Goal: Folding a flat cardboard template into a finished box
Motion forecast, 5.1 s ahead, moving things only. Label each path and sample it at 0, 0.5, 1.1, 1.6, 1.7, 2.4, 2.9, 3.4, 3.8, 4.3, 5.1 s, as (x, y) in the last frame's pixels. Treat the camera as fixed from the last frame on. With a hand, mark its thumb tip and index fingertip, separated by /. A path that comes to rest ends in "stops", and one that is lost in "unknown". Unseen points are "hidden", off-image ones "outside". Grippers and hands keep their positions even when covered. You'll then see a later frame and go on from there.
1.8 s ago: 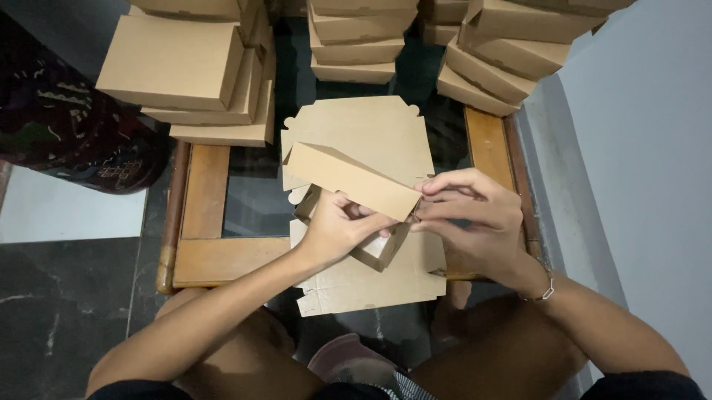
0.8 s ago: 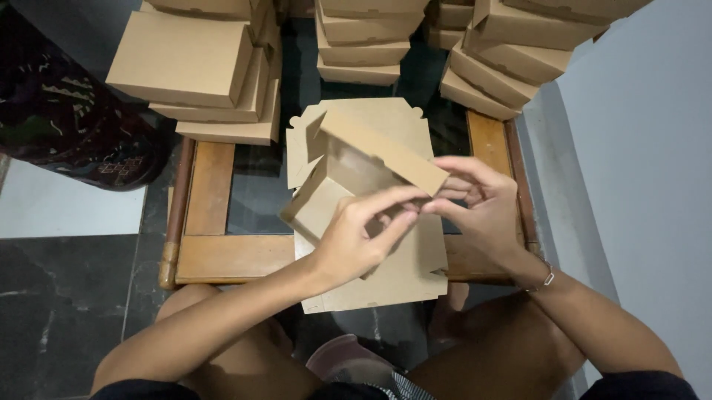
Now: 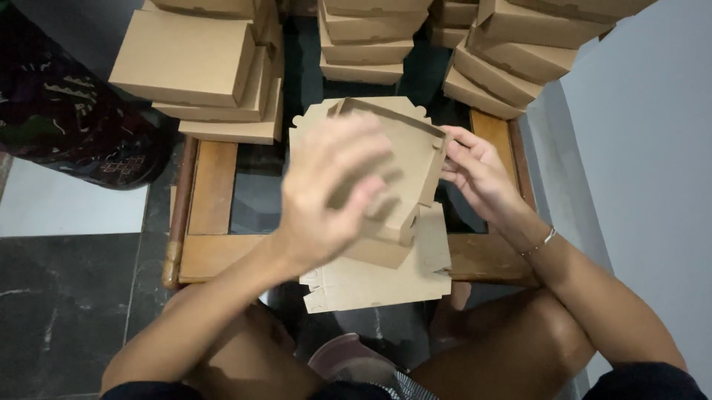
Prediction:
brown cardboard box with hinged lid: (389, 183) (384, 196) (383, 192) (397, 195) (397, 197) (375, 192) (392, 200) (373, 186) (380, 177) (385, 178) (415, 154)
left hand: (379, 175)/(385, 146) (371, 144)/(361, 89) (333, 140)/(343, 92) (376, 162)/(368, 95) (373, 160)/(367, 93) (344, 129)/(352, 97) (352, 139)/(362, 119) (346, 131)/(343, 96) (349, 129)/(342, 114) (347, 126)/(339, 103) (337, 124)/(336, 86)
right hand: (450, 146)/(433, 132) (448, 145)/(437, 129) (452, 140)/(443, 123) (445, 141)/(442, 139) (445, 142)/(442, 141) (439, 147)/(433, 126) (440, 146)/(431, 132) (440, 143)/(437, 125) (444, 158)/(456, 128) (454, 142)/(454, 109) (451, 109)/(468, 101)

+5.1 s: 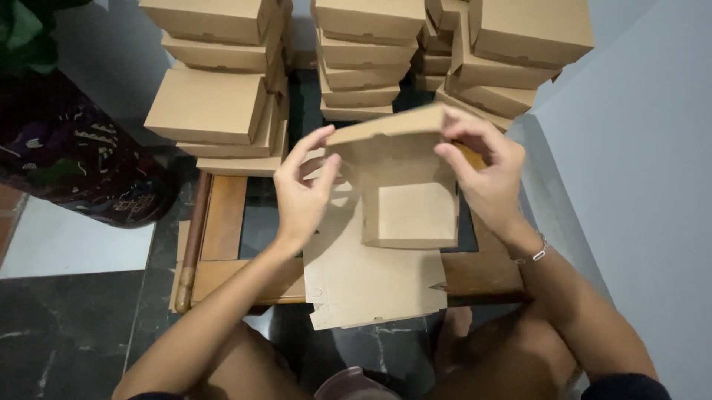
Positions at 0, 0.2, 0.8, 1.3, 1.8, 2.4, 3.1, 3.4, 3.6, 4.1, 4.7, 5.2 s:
brown cardboard box with hinged lid: (403, 180) (390, 175) (404, 193) (373, 223) (382, 201) (381, 192) (378, 175) (361, 177) (367, 173) (364, 165) (354, 181) (354, 174)
left hand: (335, 157)/(333, 127) (317, 150)/(318, 130) (336, 152)/(329, 144) (359, 176)/(326, 168) (383, 205)/(365, 171) (375, 222)/(348, 157) (385, 218)/(369, 227) (395, 225)/(382, 239) (403, 228)/(397, 232) (396, 221)/(400, 223) (399, 224)/(398, 226) (402, 215)/(398, 219)
right hand: (430, 142)/(443, 135) (412, 155)/(413, 115) (435, 157)/(441, 113) (406, 197)/(395, 188) (382, 207)/(377, 204) (402, 218)/(399, 187) (405, 220)/(402, 216) (413, 221)/(407, 219) (414, 223)/(408, 217) (424, 222)/(425, 216) (429, 210)/(436, 202) (431, 204)/(423, 195)

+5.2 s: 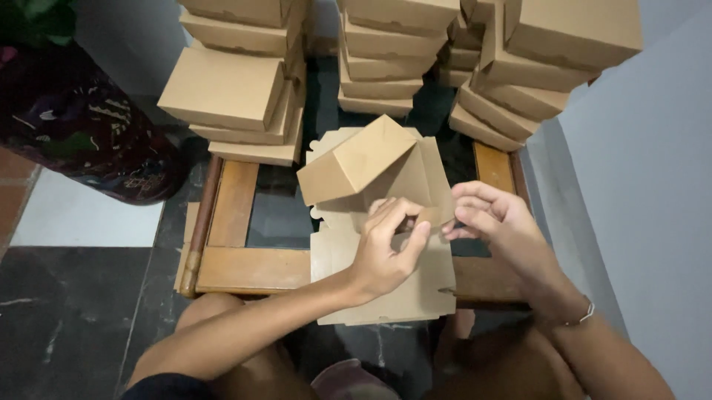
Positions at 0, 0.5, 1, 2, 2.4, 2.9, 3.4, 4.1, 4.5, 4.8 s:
brown cardboard box with hinged lid: (380, 172) (387, 155) (394, 162) (387, 158) (387, 155) (378, 164) (376, 167) (373, 165) (373, 166) (373, 174)
left hand: (431, 221)/(425, 224) (432, 214)/(421, 226) (430, 210)/(428, 223) (433, 212)/(430, 204) (428, 199)/(426, 192) (429, 204)/(427, 196) (424, 202)/(423, 196) (423, 200)/(421, 194) (419, 203)/(426, 196) (427, 211)/(431, 199)
right hand: (457, 209)/(449, 198) (462, 197)/(451, 210) (459, 194)/(449, 203) (447, 218)/(444, 211) (454, 209)/(445, 203) (450, 209)/(443, 200) (448, 208)/(446, 201) (439, 212)/(437, 206) (440, 210)/(438, 203) (442, 209)/(444, 203)

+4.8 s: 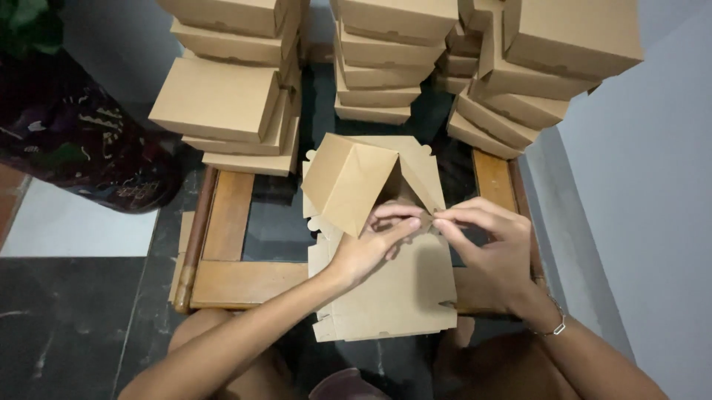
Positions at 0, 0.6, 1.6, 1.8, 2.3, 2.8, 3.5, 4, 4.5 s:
brown cardboard box with hinged lid: (367, 184) (371, 195) (360, 206) (359, 207) (361, 205) (349, 210) (352, 203) (351, 208) (350, 212)
left hand: (422, 221)/(426, 209) (431, 231)/(431, 220) (431, 227)/(436, 215) (431, 227)/(434, 217) (432, 231)/(433, 217) (421, 231)/(423, 217) (423, 235)/(424, 220) stops
right hand: (437, 220)/(439, 215) (443, 222)/(448, 213) (440, 211)/(441, 214) (441, 214)/(443, 219) (441, 214)/(443, 220) (428, 229)/(428, 233) (430, 228)/(431, 229) (430, 239)/(429, 231) (429, 237)/(430, 231)

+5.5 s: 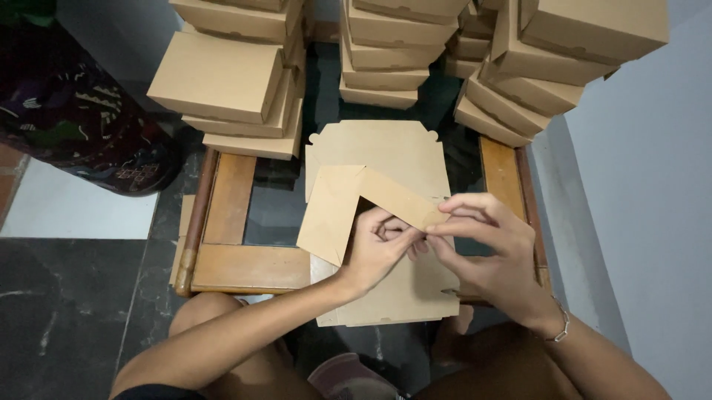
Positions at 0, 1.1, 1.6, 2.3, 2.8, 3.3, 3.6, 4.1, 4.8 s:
brown cardboard box with hinged lid: (358, 202) (385, 180) (385, 171) (386, 169) (381, 170) (390, 171) (393, 175) (390, 164) (395, 170)
left hand: (425, 225)/(422, 217) (405, 202)/(416, 217) (410, 204)/(423, 203) (412, 199)/(423, 201) (413, 200)/(417, 207) (425, 204)/(425, 229) (432, 216)/(425, 245) (419, 203)/(423, 220) (414, 196)/(414, 207)
right hand: (430, 234)/(428, 228) (418, 237)/(438, 187) (417, 226)/(434, 183) (418, 223)/(437, 185) (416, 229)/(433, 186) (415, 227)/(440, 177) (418, 223)/(443, 187) (412, 224)/(437, 173) (420, 228)/(437, 186)

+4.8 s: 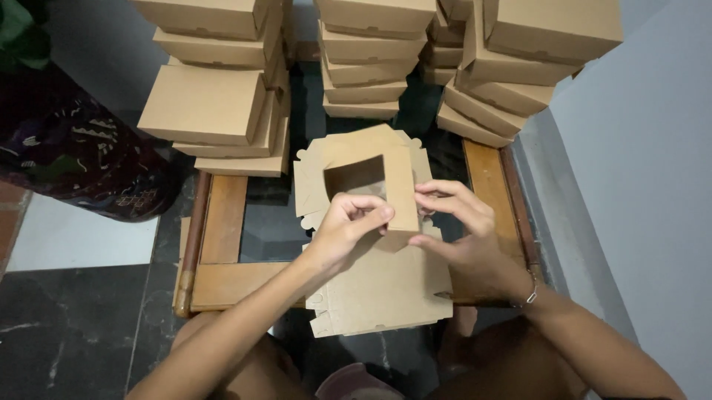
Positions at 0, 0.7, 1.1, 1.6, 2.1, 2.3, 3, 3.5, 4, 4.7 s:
brown cardboard box with hinged lid: (373, 183) (370, 181) (363, 180) (360, 181) (363, 179) (361, 179) (361, 182) (365, 181) (366, 180) (403, 187)
left hand: (394, 207)/(395, 217) (393, 207)/(396, 215) (386, 201)/(397, 211) (391, 216)/(399, 216) (385, 210)/(392, 222) (386, 213)/(389, 224) (391, 219)/(399, 220) (385, 213)/(395, 215) (389, 212)/(399, 214) (398, 267)/(412, 208)
right hand: (402, 237)/(414, 195) (398, 234)/(415, 199) (387, 241)/(399, 196) (388, 237)/(402, 186) (387, 236)/(403, 182) (386, 238)/(403, 181) (391, 239)/(406, 192) (385, 248)/(409, 194) (386, 253)/(393, 242) (405, 260)/(459, 153)

